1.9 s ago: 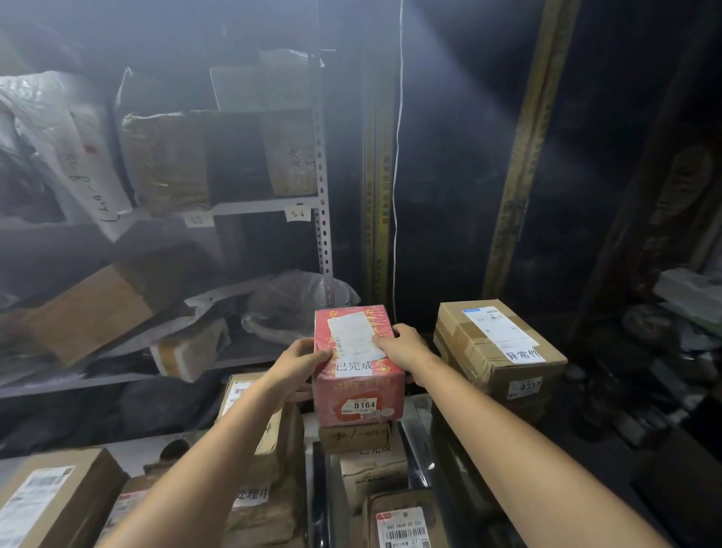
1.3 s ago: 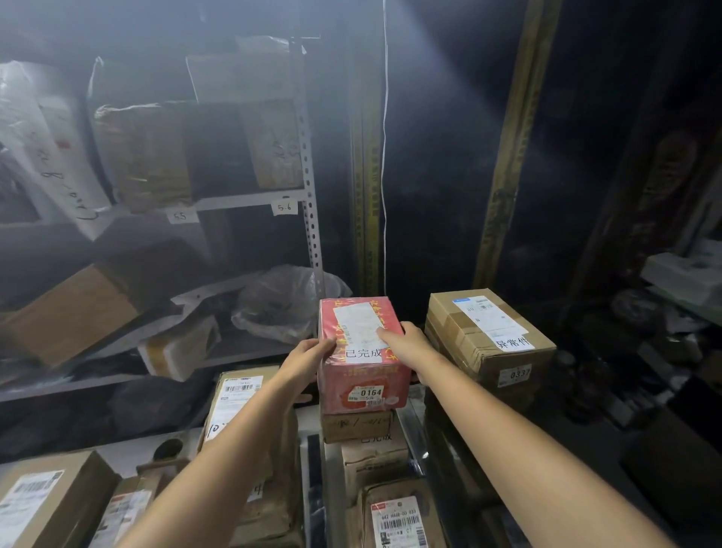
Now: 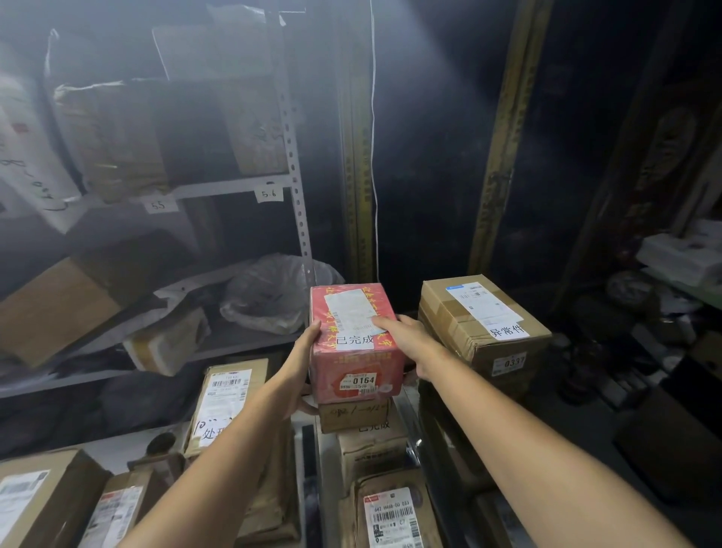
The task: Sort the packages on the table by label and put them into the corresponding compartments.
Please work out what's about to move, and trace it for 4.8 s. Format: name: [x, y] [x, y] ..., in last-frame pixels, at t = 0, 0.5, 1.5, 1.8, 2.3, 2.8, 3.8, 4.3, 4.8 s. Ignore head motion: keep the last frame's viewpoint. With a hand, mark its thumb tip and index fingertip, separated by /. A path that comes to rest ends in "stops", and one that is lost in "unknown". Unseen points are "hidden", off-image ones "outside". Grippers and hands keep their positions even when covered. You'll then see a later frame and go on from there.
pink-red printed box: [355, 342] [356, 344] [328, 352] [326, 353] [340, 348] [343, 347] [383, 484] [399, 497] [395, 504]
left hand: [319, 319]/[328, 348] [322, 326]/[331, 346] [304, 326]/[289, 331] [298, 332]/[292, 330] [312, 329]/[306, 324] [308, 326]/[306, 320] [351, 479]/[338, 456] [371, 502]/[351, 468] [373, 512]/[345, 479]
right hand: [375, 316]/[380, 320] [374, 320]/[382, 323] [354, 312]/[376, 300] [343, 326]/[360, 311] [356, 322]/[366, 312] [357, 317]/[378, 299] [411, 456]/[424, 419] [424, 478]/[437, 440] [424, 489]/[439, 441]

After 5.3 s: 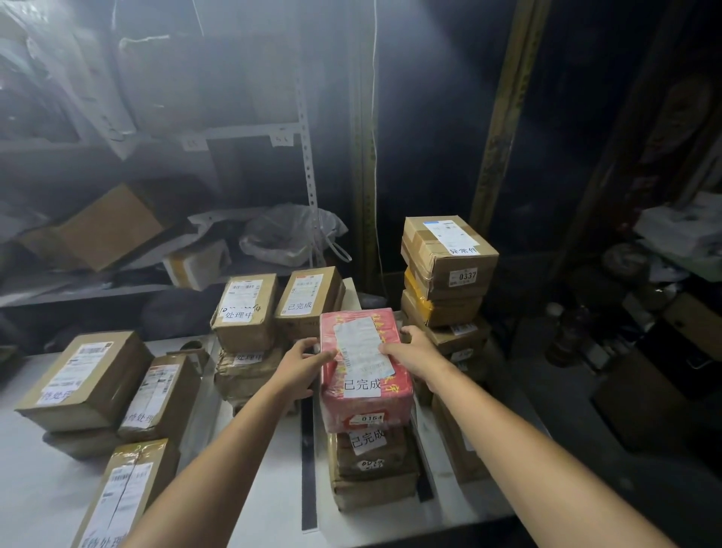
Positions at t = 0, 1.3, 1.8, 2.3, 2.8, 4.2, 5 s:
small brown box labeled 已完成: [307, 299] [307, 299] [307, 299] [309, 294] [338, 288] stops
left hand: [336, 351]/[319, 342] [300, 286]/[290, 280] [309, 277]/[298, 272] [307, 289]/[309, 277] [319, 275]/[315, 261] outside outside
right hand: [381, 345]/[400, 325] [333, 281]/[346, 270] [330, 282]/[340, 275] [323, 283]/[333, 281] [348, 276]/[356, 265] [132, 294]/[152, 274] outside

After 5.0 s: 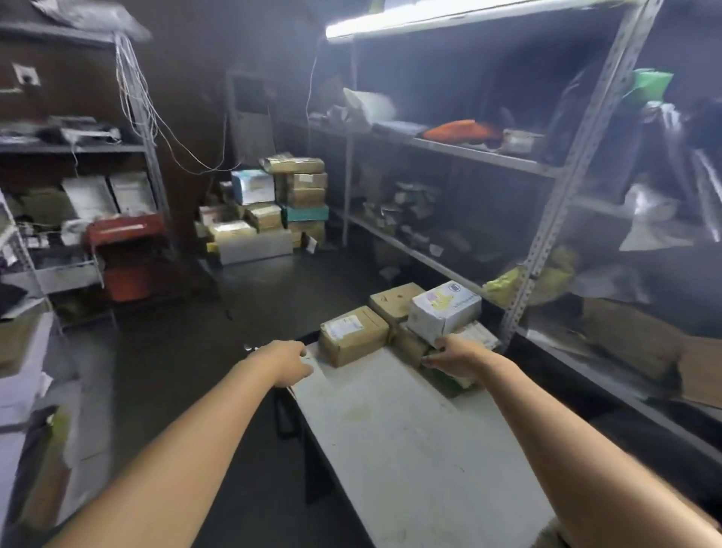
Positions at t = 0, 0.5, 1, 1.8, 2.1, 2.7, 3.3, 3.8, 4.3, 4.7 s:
brown box labeled 待处理: [353, 334] [353, 334] [353, 331] [364, 354] [403, 384] [548, 467] [668, 507] [659, 512] stops
left hand: [310, 365]/[305, 350] [326, 312]/[323, 311] [341, 314]/[341, 307] [351, 331]/[358, 326] [386, 351]/[398, 344] [506, 413]/[522, 394] [622, 443]/[639, 416] [645, 475]/[644, 441] [649, 475]/[642, 441] [600, 429]/[589, 408]
right hand: [423, 361]/[434, 360] [377, 321]/[384, 324] [360, 325]/[374, 328] [362, 344]/[384, 344] [396, 370]/[425, 372] [554, 462]/[616, 466] [698, 500]/outside [715, 527]/outside outside [704, 468]/outside

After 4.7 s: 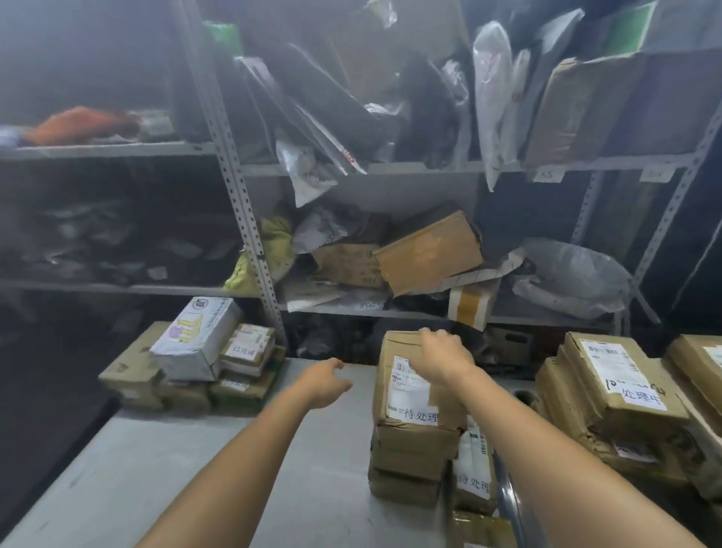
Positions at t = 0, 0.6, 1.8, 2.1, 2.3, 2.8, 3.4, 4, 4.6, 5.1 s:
brown box labeled 待处理: [417, 390] [458, 393] stops
white box with toast illustration: [195, 337] [195, 337] [191, 330] [175, 323] [169, 322] [170, 327] [210, 319] [213, 311] [211, 298] [199, 295]
left hand: [352, 378]/[342, 361] [106, 385]/[110, 378] [170, 331]/[169, 326] [168, 320]/[177, 317] [166, 320]/[160, 315] [143, 322]/[151, 326] [175, 324]/[194, 322] [183, 301]/[225, 323] [169, 285]/[197, 299] [171, 284]/[182, 286]
right hand: [416, 356]/[424, 336] [219, 366]/[237, 350] [192, 336]/[200, 337] [164, 309]/[185, 330] [154, 304]/[167, 324] [180, 312]/[209, 318] [203, 311]/[215, 313] [183, 313]/[231, 303] [228, 293]/[230, 304] [174, 287]/[215, 282]

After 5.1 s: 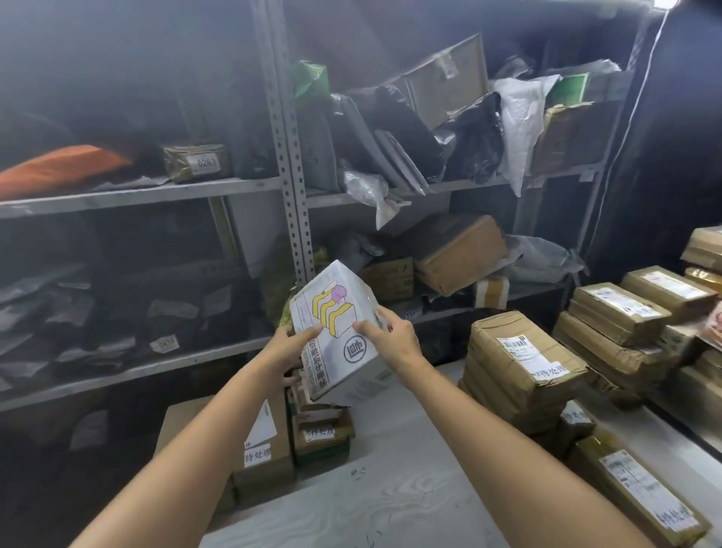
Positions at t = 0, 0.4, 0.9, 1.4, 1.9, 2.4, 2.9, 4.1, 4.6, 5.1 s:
white box with toast illustration: [340, 331] [323, 335] [328, 342] [340, 331] [478, 326] outside outside outside outside outside
left hand: [325, 324]/[306, 329] [330, 313]/[293, 323] [315, 321]/[306, 338] [317, 326]/[315, 325] [458, 314]/[454, 304] outside/[712, 346] outside outside outside outside
right hand: [350, 321]/[363, 310] [325, 326]/[354, 293] [351, 333]/[344, 326] [360, 327]/[353, 315] [505, 320]/[513, 310] outside outside outside outside outside

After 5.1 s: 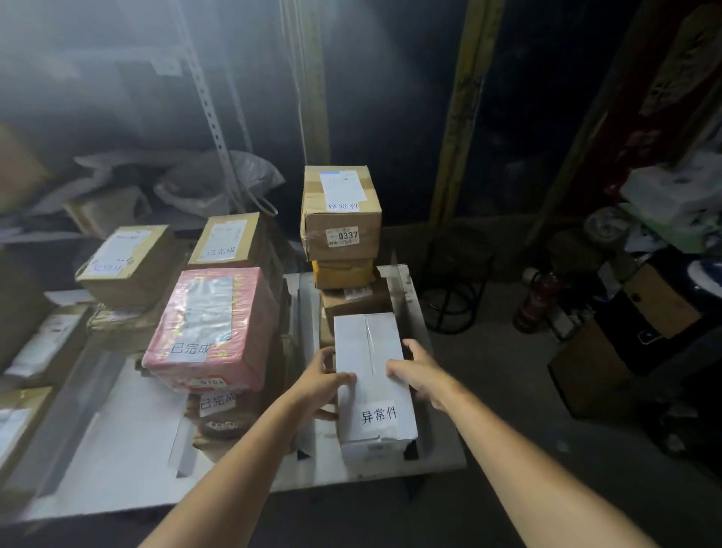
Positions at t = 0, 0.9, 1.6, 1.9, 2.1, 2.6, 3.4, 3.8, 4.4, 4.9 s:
left hand: [357, 378]/[339, 354] [344, 345]/[326, 334] outside outside outside outside outside outside outside outside
right hand: [392, 371]/[398, 343] [385, 339]/[395, 320] outside/[31, 291] outside outside outside outside outside outside outside

